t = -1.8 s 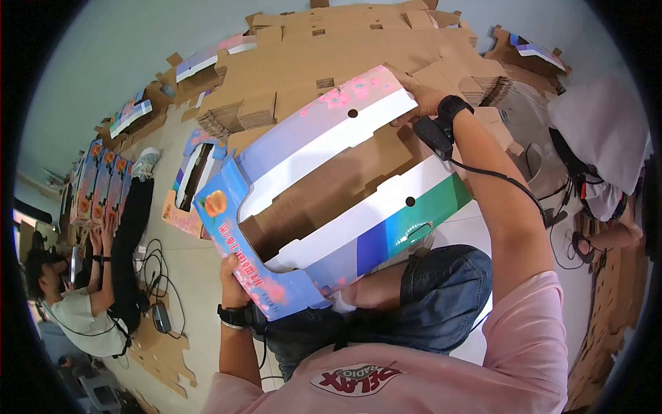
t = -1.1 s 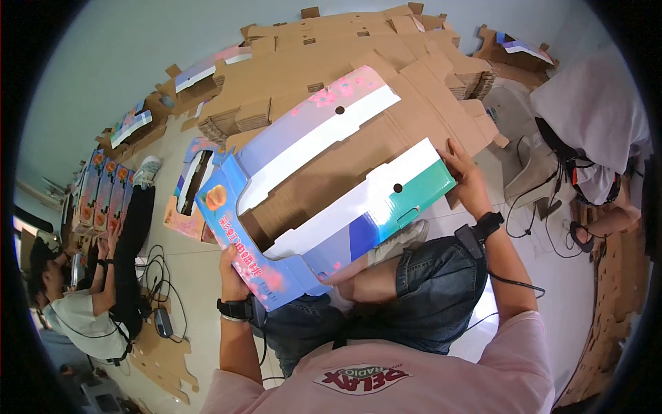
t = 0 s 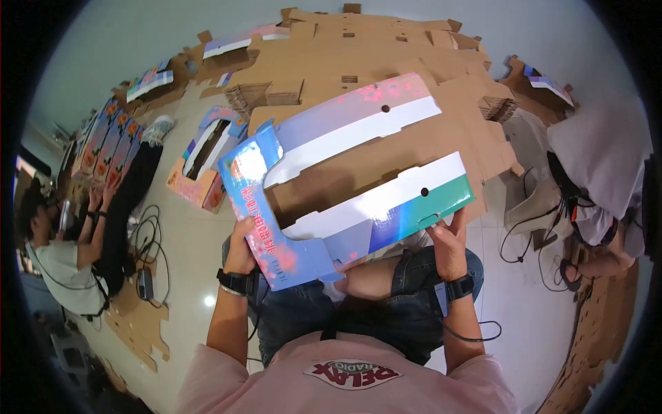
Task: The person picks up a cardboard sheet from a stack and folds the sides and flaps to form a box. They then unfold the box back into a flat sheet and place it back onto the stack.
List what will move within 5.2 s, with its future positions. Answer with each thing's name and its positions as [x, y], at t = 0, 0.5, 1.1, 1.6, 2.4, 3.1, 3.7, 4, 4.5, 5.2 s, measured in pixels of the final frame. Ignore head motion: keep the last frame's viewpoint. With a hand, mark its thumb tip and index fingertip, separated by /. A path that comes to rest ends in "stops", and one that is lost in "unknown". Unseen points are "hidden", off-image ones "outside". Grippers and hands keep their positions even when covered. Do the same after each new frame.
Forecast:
printed cardboard peach box: [357, 171] [343, 182] [346, 187] [346, 189] [345, 179] [340, 188] [339, 185] [342, 185] [346, 186] [351, 183]
left hand: [248, 217]/[260, 206] [254, 221]/[259, 202] [254, 223]/[261, 203] [262, 231]/[252, 209] [250, 236]/[247, 184] [240, 262]/[247, 221] [236, 258]/[232, 212] [244, 259]/[244, 224] [232, 186]/[240, 165] [271, 248]/[267, 221]
right hand: [434, 228]/[457, 190] [388, 225]/[391, 209] [396, 245]/[397, 223] [396, 248]/[397, 225] [404, 231]/[403, 216] [396, 232]/[399, 216] [400, 232]/[401, 216] [400, 231]/[400, 216] [400, 236]/[401, 221] [400, 237]/[399, 222]

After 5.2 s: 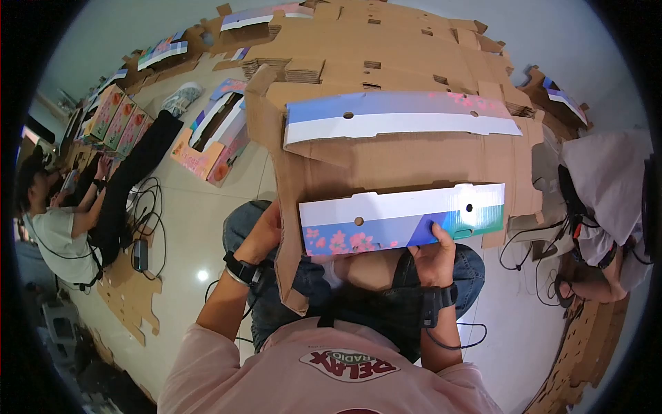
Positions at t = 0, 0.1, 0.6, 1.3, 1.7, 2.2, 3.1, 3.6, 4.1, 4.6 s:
printed cardboard peach box: [393, 168] [393, 167] [397, 156] [403, 155] [403, 151] [401, 151] [392, 148] [391, 146] [398, 134] [397, 142]
left hand: [301, 224]/[297, 196] [304, 236]/[296, 203] [313, 249]/[300, 207] [303, 230]/[301, 213] [304, 228]/[301, 211] [320, 222]/[317, 208] [320, 225]/[318, 211] [321, 226]/[315, 204] [329, 231]/[312, 198] [330, 232]/[315, 198]
right hand: [434, 226]/[430, 212] [435, 225]/[430, 212] [437, 223]/[430, 210] [441, 226]/[425, 213] [437, 225]/[429, 211] [402, 258]/[390, 253] [404, 97]/[422, 79] [411, 94]/[430, 81] [336, 75]/[336, 49] [316, 90]/[314, 72]

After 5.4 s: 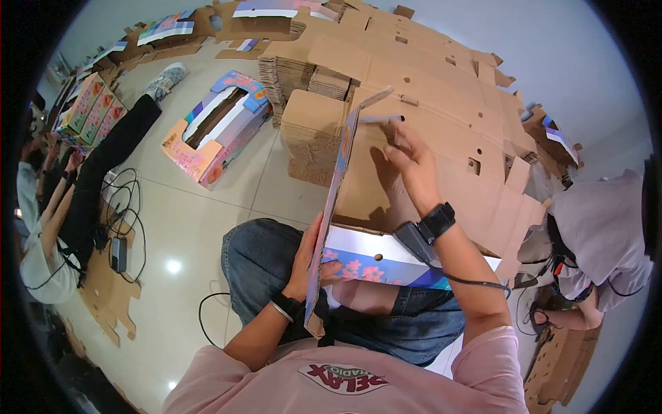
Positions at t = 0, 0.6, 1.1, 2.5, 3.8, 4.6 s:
printed cardboard peach box: [429, 191] [424, 189] [426, 189] [429, 204] [409, 201] [482, 69]
right hand: [387, 151]/[387, 131] [348, 156]/[360, 109] [348, 161]/[351, 115] [385, 279]/[395, 250] [464, 269]/[486, 251] [534, 150]/[545, 140]

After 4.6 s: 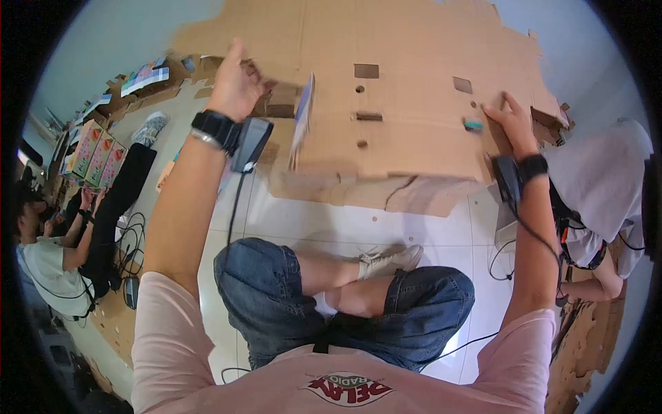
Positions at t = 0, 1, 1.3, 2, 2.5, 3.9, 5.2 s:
printed cardboard peach box: [388, 43] [380, 76] [378, 74] [380, 73] [383, 74] [380, 81] [377, 79]
left hand: [242, 38]/[261, 44] [306, 114]/[306, 106] [280, 110]/[258, 86] [317, 125]/[301, 104] [318, 128]/[302, 100] [316, 140]/[300, 124] [293, 170]/[294, 120]
right hand: [484, 107]/[500, 95] [451, 118]/[453, 105] [449, 119]/[455, 106] [454, 120]/[459, 113] [458, 123]/[462, 120] [446, 144]/[464, 132] [454, 174]/[454, 131]

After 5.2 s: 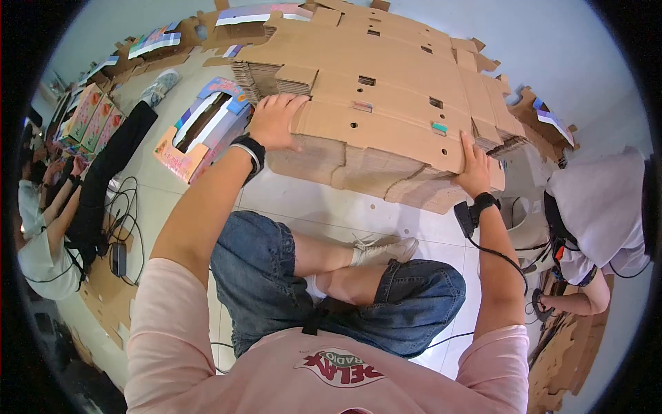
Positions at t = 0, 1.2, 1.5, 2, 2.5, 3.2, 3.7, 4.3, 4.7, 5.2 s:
printed cardboard peach box: [203, 126] [203, 126] [203, 126] [203, 126] [203, 126] [204, 122] [200, 151] [112, 151] [323, 71] [426, 151]
left hand: [297, 148]/[304, 96] [286, 111]/[278, 93] [299, 128]/[280, 95] [298, 126]/[278, 94] [226, 159]/[213, 147] [215, 162]/[193, 137] [216, 200]/[195, 177] [133, 209]/[98, 177] [332, 190]/[253, 110] [424, 230]/[422, 164]
right hand: [459, 174]/[466, 131] [460, 183]/[466, 130] [456, 186]/[464, 133] [391, 114]/[406, 86] [379, 121]/[386, 98] [378, 120]/[384, 94] [379, 120]/[388, 96] [382, 149]/[399, 120] [396, 224]/[397, 197] [426, 245]/[422, 201]

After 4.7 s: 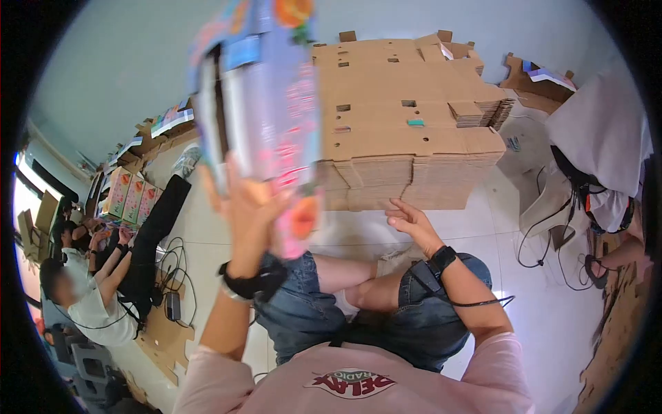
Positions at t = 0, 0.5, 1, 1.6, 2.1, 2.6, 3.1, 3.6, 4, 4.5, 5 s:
printed cardboard peach box: [259, 119] [370, 145] [371, 146] [356, 154] [388, 140] [405, 137] [407, 137] [393, 139] [377, 141] [374, 149] [348, 112]
left hand: [291, 194]/[232, 157] [406, 217]/[381, 159] [408, 224]/[399, 171] [421, 229]/[406, 211] [436, 217]/[430, 215] [449, 216]/[451, 207] [439, 214]/[450, 188] [340, 201]/[312, 153] [321, 216]/[327, 196] [329, 228]/[325, 191] [341, 188]/[342, 171]
right hand: [389, 221]/[390, 199] [413, 230]/[410, 195] [401, 245]/[407, 201] [402, 256]/[407, 204] [409, 255]/[415, 208] [418, 246]/[420, 214] [415, 246]/[417, 213] [417, 242]/[417, 209] [421, 236]/[424, 209] [424, 236]/[456, 211] [361, 189]/[370, 143]

